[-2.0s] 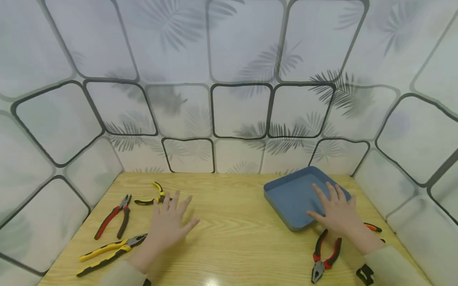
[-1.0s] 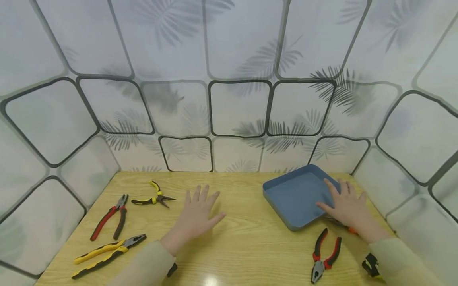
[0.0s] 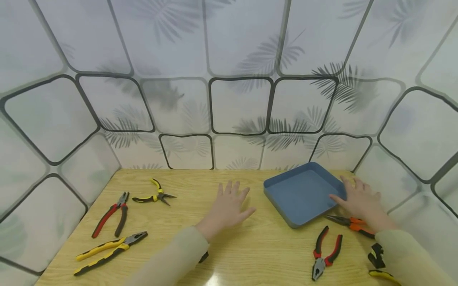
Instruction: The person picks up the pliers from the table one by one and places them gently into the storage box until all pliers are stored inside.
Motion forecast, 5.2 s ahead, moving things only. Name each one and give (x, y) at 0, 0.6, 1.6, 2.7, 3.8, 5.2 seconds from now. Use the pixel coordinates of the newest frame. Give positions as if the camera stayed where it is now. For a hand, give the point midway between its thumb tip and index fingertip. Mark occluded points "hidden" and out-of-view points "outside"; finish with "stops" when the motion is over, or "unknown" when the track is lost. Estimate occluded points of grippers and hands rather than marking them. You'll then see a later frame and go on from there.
blue plastic tray: (304, 195) (304, 195) (303, 195) (293, 194) (282, 194) (265, 197)
left hand: (252, 198) (269, 201) (276, 204) unknown
right hand: (335, 185) (337, 188) (337, 190) (326, 192) (315, 196) (298, 206)

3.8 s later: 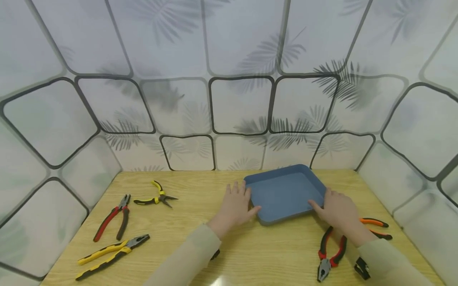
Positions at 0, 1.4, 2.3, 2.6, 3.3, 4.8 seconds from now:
blue plastic tray: (285, 195) (268, 197) (256, 201) (251, 202) (243, 204) (240, 207)
left hand: (255, 197) (232, 195) (220, 198) (214, 198) (203, 200) (201, 205)
right hand: (319, 196) (301, 206) (290, 213) (286, 216) (281, 223) (278, 228)

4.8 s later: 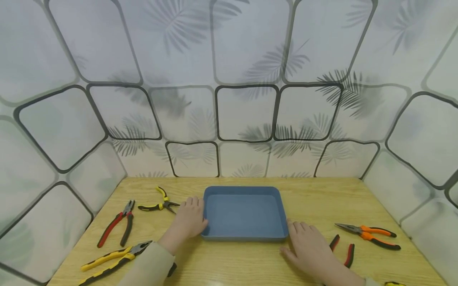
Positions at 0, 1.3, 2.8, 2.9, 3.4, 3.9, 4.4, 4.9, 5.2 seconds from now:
right hand: (283, 236) (291, 233) (313, 225) (314, 225) (321, 223) (332, 220) (342, 220) (351, 218) (355, 218)

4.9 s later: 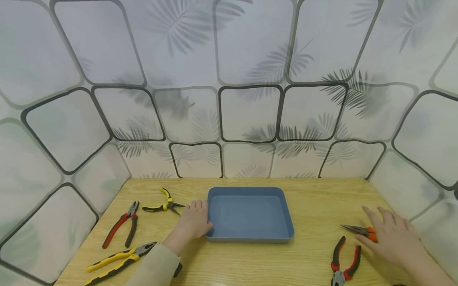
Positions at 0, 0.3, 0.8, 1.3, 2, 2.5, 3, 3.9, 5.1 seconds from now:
orange and black needle-nose pliers: (372, 234) (372, 234) (372, 234) (372, 234) (372, 234) (372, 234) (374, 233) (374, 234) (373, 223)
right hand: (357, 219) (361, 220) (366, 221) (369, 223) (370, 229) (370, 233) (371, 235) (372, 236) (368, 222)

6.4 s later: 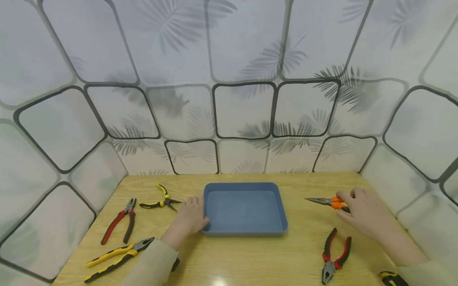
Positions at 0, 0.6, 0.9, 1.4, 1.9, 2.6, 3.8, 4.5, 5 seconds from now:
orange and black needle-nose pliers: (337, 203) (318, 201) (305, 199) (293, 198) (284, 197) (273, 198) (259, 211) (257, 218) (255, 222)
right hand: (335, 204) (315, 201) (304, 198) (292, 198) (283, 197) (272, 198) (259, 210) (257, 217) (257, 220)

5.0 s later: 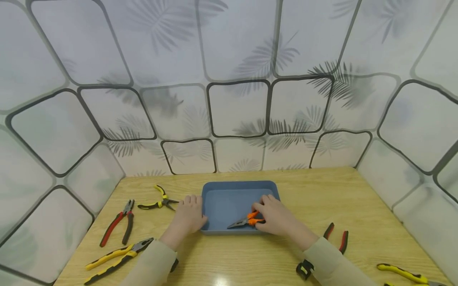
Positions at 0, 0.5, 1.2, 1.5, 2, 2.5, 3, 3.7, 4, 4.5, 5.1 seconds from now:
right hand: (255, 217) (255, 214) (257, 211) (259, 212) (263, 211) (267, 211) (271, 211) (279, 211) (281, 211) (287, 212) (293, 207)

